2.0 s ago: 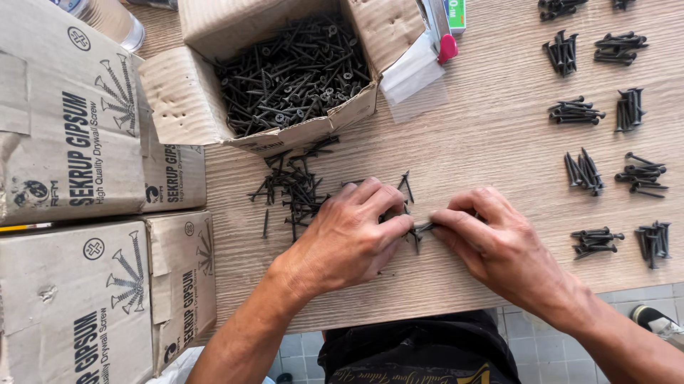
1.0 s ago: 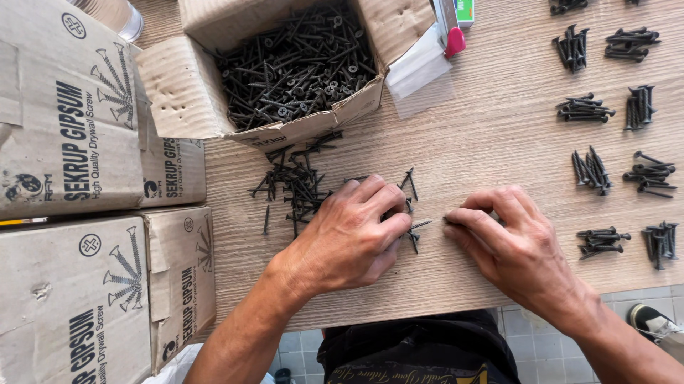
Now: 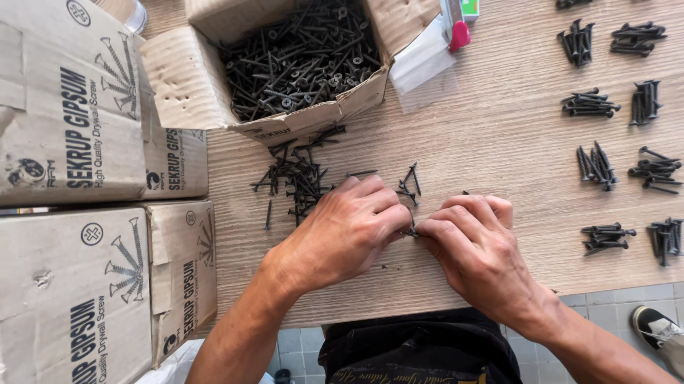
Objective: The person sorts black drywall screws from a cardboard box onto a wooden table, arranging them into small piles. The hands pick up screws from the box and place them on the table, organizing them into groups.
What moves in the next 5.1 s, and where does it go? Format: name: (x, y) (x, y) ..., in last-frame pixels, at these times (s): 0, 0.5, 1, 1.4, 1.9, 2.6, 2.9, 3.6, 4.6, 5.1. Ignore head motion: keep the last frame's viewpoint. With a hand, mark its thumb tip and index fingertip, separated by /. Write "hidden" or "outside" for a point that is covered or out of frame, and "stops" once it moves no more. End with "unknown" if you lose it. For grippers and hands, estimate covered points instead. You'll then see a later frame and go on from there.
left hand: (401, 225)/(390, 231) (376, 216)/(385, 220) (378, 215)/(384, 221) (382, 215)/(389, 217) (380, 219)/(385, 223) (372, 208)/(385, 213) (369, 196)/(380, 200) (384, 173)/(383, 180) (375, 175)/(390, 177) (396, 188)/(417, 149)
right hand: (426, 229)/(420, 228) (480, 211)/(481, 204) (461, 232)/(441, 197) (449, 211)/(435, 182) (471, 187)/(472, 179) (471, 227)/(474, 206) (462, 218)/(466, 195) (426, 181)/(428, 176) (433, 178)/(436, 183) (420, 179)/(419, 161)

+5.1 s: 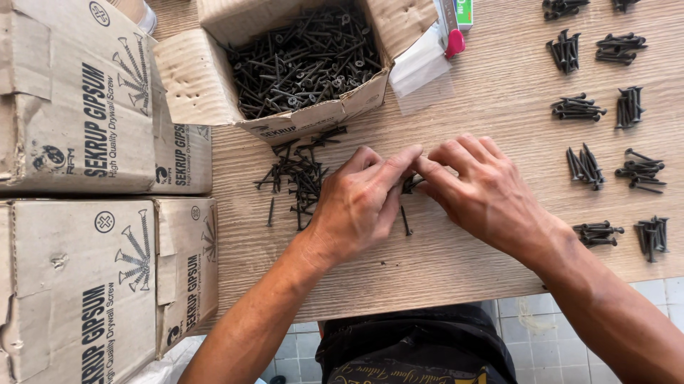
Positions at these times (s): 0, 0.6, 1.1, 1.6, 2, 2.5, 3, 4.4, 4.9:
bunch of black screws: hidden (472, 213) (468, 209) (484, 118) outside outside outside hidden hidden
left hand: (395, 186)/(416, 148) (394, 192)/(416, 149) (394, 190)/(417, 150) (390, 189)/(413, 153) (387, 188)/(410, 155) (387, 183)/(405, 162) (375, 183)/(395, 159) (334, 149)/(348, 128) (330, 148)/(344, 126)
right hand: (419, 178)/(418, 160) (466, 185)/(480, 172) (463, 233)/(464, 194) (482, 133)/(498, 114) outside unknown

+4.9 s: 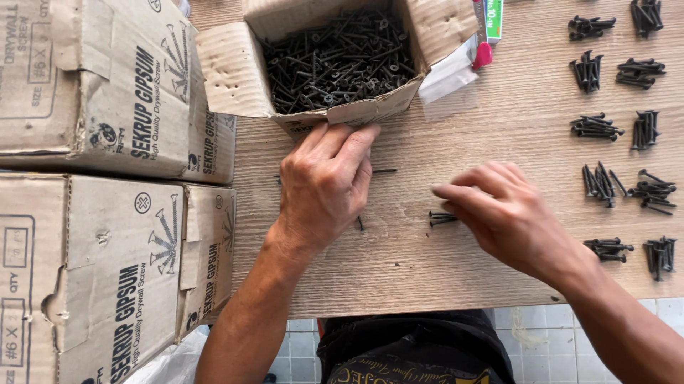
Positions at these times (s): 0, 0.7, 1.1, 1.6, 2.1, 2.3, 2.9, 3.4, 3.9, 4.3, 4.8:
left hand: (360, 147)/(377, 127) (344, 145)/(359, 130) (345, 149)/(363, 136) (345, 151)/(365, 136) (364, 181)/(385, 170) (369, 176)/(386, 160) (356, 145)/(361, 132) (330, 155)/(344, 142) (355, 168)/(365, 163) (365, 170)/(365, 166) (366, 167)/(368, 164)
right hand: (446, 205)/(435, 189) (365, 196)/(370, 198) (375, 195)/(385, 191) (377, 178)/(384, 176) (455, 210)/(451, 198) (447, 225)/(445, 204) (440, 221)/(439, 200) (356, 193)/(350, 187) (391, 170)/(388, 158) (397, 168)/(402, 162) (407, 161)/(407, 154)

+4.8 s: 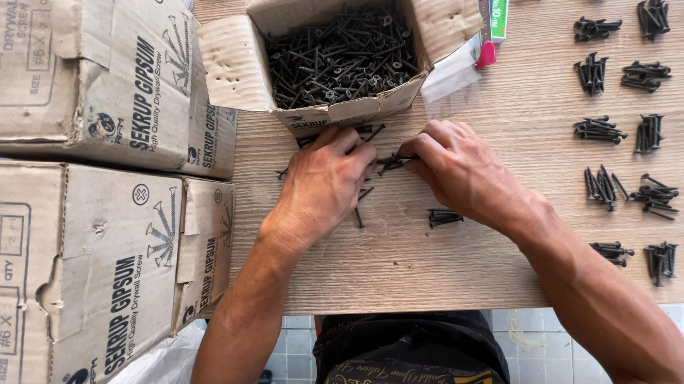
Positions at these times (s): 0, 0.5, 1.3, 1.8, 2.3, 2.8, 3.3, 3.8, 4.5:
left hand: (367, 165)/(369, 163) (398, 172)/(396, 154) (395, 170)/(391, 164) (404, 161)/(407, 163) (402, 159)/(407, 159) (405, 159)/(402, 153) (368, 173)/(383, 154) (366, 174)/(388, 169) (364, 169)/(381, 153)
right hand: (409, 161)/(409, 153) (417, 167)/(428, 154) (435, 163)/(454, 158) (439, 160)/(451, 157) (444, 163)/(458, 162) (459, 197)/(469, 177) (447, 184)/(454, 165) (412, 166)/(421, 165) (469, 154)/(479, 153)

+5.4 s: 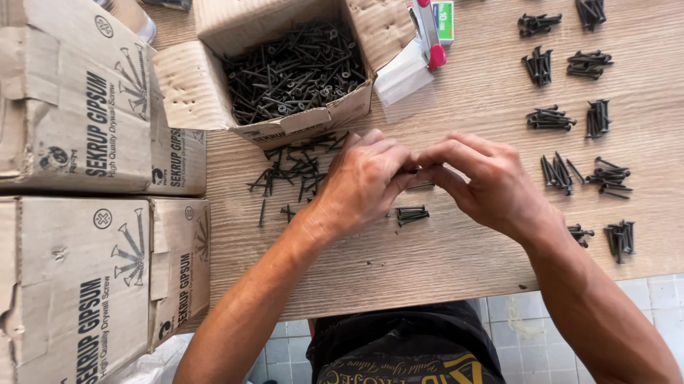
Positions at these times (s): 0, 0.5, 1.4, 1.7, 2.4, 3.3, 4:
bunch of black screws: (413, 215) (413, 215) (414, 209) (412, 214) (408, 204) (474, 24) (474, 34)
bunch of black screws: (580, 235) (580, 235) (580, 235) (580, 235) (580, 235) hidden (558, 236)
left hand: (422, 175)/(405, 172) (392, 196)/(386, 173) (363, 183)/(357, 172) (360, 183)/(357, 173) (362, 184)/(359, 173) (358, 179)/(359, 175) (363, 187)/(360, 172)
right hand: (421, 170)/(418, 159) (433, 169)/(424, 171) (410, 222)/(404, 186) (417, 223)/(407, 200) (410, 216)/(406, 194) (461, 27)/(478, 21) (529, 284)/(525, 276)

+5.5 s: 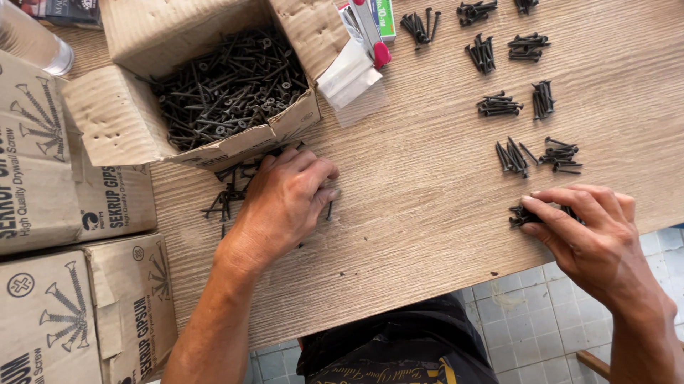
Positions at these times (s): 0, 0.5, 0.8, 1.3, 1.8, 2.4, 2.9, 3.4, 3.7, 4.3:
small bunch of black screws: hidden hidden (329, 211) (299, 221) (314, 228) (331, 227) (335, 229) (344, 233) (346, 242) (349, 241)
few black screws: hidden hidden hidden hidden hidden (300, 162) (334, 196) (335, 186) (336, 180) (337, 168)
left hand: (334, 194)/(329, 182) (331, 182)/(326, 174) (290, 183)/(289, 172) (272, 217)/(278, 211) (307, 238)/(308, 247) (329, 223)/(317, 237) (332, 225)/(324, 230) (339, 237)/(337, 245) (342, 253)/(341, 253) (341, 250)/(343, 251)
right hand: (528, 224)/(525, 202) (425, 233)/(409, 213) (351, 205)/(333, 203) (316, 215)/(314, 223) (329, 225)/(325, 222) (307, 169)/(306, 160) (344, 196)/(349, 189) (336, 196)/(336, 193) (284, 156)/(283, 156) (349, 177)/(344, 157)

